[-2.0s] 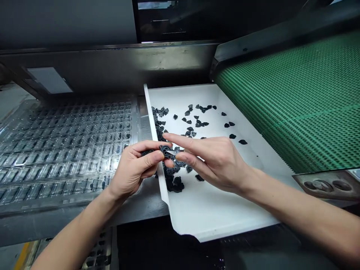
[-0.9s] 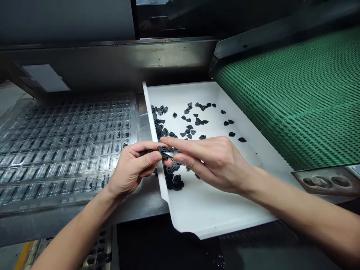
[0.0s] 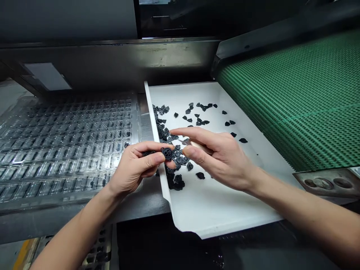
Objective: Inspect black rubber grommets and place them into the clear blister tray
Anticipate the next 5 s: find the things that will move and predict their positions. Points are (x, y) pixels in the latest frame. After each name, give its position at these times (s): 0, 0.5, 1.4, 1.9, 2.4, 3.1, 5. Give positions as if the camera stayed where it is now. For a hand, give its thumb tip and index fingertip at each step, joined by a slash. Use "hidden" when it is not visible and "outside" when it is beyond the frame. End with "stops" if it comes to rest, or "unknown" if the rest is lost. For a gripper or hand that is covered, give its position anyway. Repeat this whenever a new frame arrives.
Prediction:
small metal trimming knife: (183, 152) (194, 152) (205, 151) (213, 148) (210, 148) (207, 144) hidden
black rubber grommet: (167, 154) (114, 126) (123, 139) (126, 144) stops
black rubber grommet: hidden hidden hidden hidden (179, 153) (171, 153) (169, 156)
left hand: (167, 153)/(172, 148) (114, 128)/(116, 122) (163, 134)/(167, 120) (195, 147)/(206, 129) (173, 142)/(180, 157) (170, 144)/(172, 157) (168, 172)/(176, 142)
right hand: (182, 147)/(172, 133) (178, 151)/(173, 152) (184, 154)/(177, 147) (185, 158)/(182, 148) (178, 159)/(175, 146) (182, 150)/(175, 143) unknown

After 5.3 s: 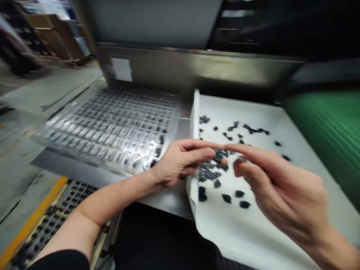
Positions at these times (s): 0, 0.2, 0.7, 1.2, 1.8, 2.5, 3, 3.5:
small metal trimming knife: hidden (255, 169) (233, 164) (234, 167) (229, 166) (228, 167) (228, 166) (233, 163)
left hand: (221, 152)/(224, 150) (220, 148)/(220, 147) (222, 151)/(225, 147) (222, 151)/(223, 149) (220, 153)/(218, 150) stops

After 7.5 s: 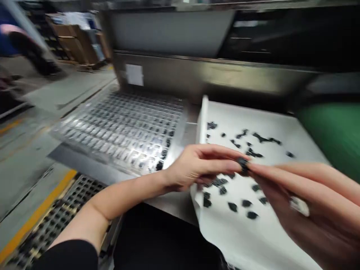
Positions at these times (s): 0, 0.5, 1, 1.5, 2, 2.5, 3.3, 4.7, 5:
small metal trimming knife: hidden (262, 168) (242, 168) (243, 170) (242, 170) (242, 172) (273, 177) (290, 176) (280, 177)
black rubber grommet: (242, 166) (234, 160) (231, 159) (229, 160) (228, 160) (226, 161) (229, 167) (233, 174) (232, 174)
left hand: (251, 169)/(253, 164) (238, 161)/(239, 154) (235, 160)/(235, 153) (231, 161)/(234, 154) (229, 162)/(233, 156) (229, 161)/(231, 155) (233, 169)/(232, 160) (233, 178)/(239, 168) (236, 179)/(241, 168)

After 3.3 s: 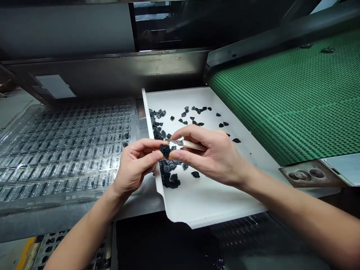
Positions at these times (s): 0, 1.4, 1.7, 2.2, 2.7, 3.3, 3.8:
small metal trimming knife: (190, 145) (198, 139) (194, 142) (191, 150) (193, 153) (192, 151) (195, 153)
black rubber grommet: (165, 151) (171, 155) (170, 155) (126, 128) (125, 138) (124, 148) (124, 148)
black rubber grommet: hidden hidden hidden hidden hidden (161, 153) (169, 145)
left hand: (165, 151)/(165, 144) (169, 159)/(170, 148) (171, 159)/(171, 148) (128, 130)/(129, 126) (125, 132)/(125, 128) (159, 110)/(181, 117) (160, 120)/(180, 116)
right hand: (170, 151)/(173, 144) (181, 151)/(182, 157) (177, 153)/(181, 159) (179, 150)/(182, 155) (180, 152)/(181, 157) (173, 154)/(170, 146) (180, 151)/(174, 150)

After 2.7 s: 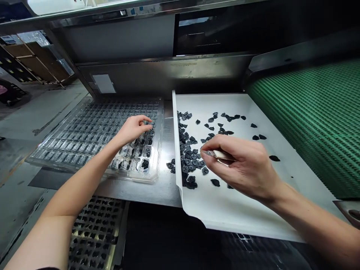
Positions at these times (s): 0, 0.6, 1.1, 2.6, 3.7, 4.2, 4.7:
small metal trimming knife: (220, 155) (221, 152) (223, 155) (229, 138) hidden hidden (198, 143)
black rubber grommet: hidden (188, 150) (198, 143) (200, 148) hidden hidden (187, 144)
left hand: (153, 126)/(152, 123) (196, 110)/(212, 119) (194, 118)/(212, 118) (206, 159)/(206, 136) unknown
right hand: (206, 152)/(207, 157) (201, 152)/(199, 144) (207, 151)/(201, 148) (201, 148)/(206, 150) unknown

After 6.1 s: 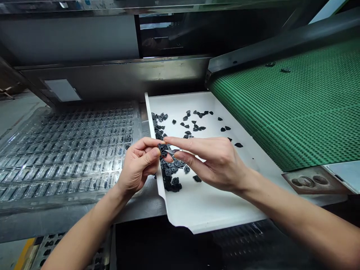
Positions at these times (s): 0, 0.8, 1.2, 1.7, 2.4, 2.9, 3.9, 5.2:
small metal trimming knife: (174, 153) (173, 153) (175, 150) (175, 150) (174, 150) (175, 151) (193, 147) (194, 140)
black rubber grommet: (163, 150) (162, 150) (163, 151) (163, 151) (162, 151) (162, 151) (167, 155) (169, 156)
left hand: (160, 147)/(163, 145) (158, 147)/(162, 146) (159, 148)/(163, 147) (159, 148)/(164, 146) (158, 148)/(163, 146) (158, 149)/(163, 146) (166, 154)/(168, 149) (166, 156)/(169, 150)
right hand: (178, 154)/(168, 140) (178, 154)/(168, 140) (180, 152)/(168, 141) (179, 152)/(167, 140) (178, 154)/(167, 141) (180, 152)/(168, 140) (176, 153)/(175, 159) (180, 156)/(182, 159)

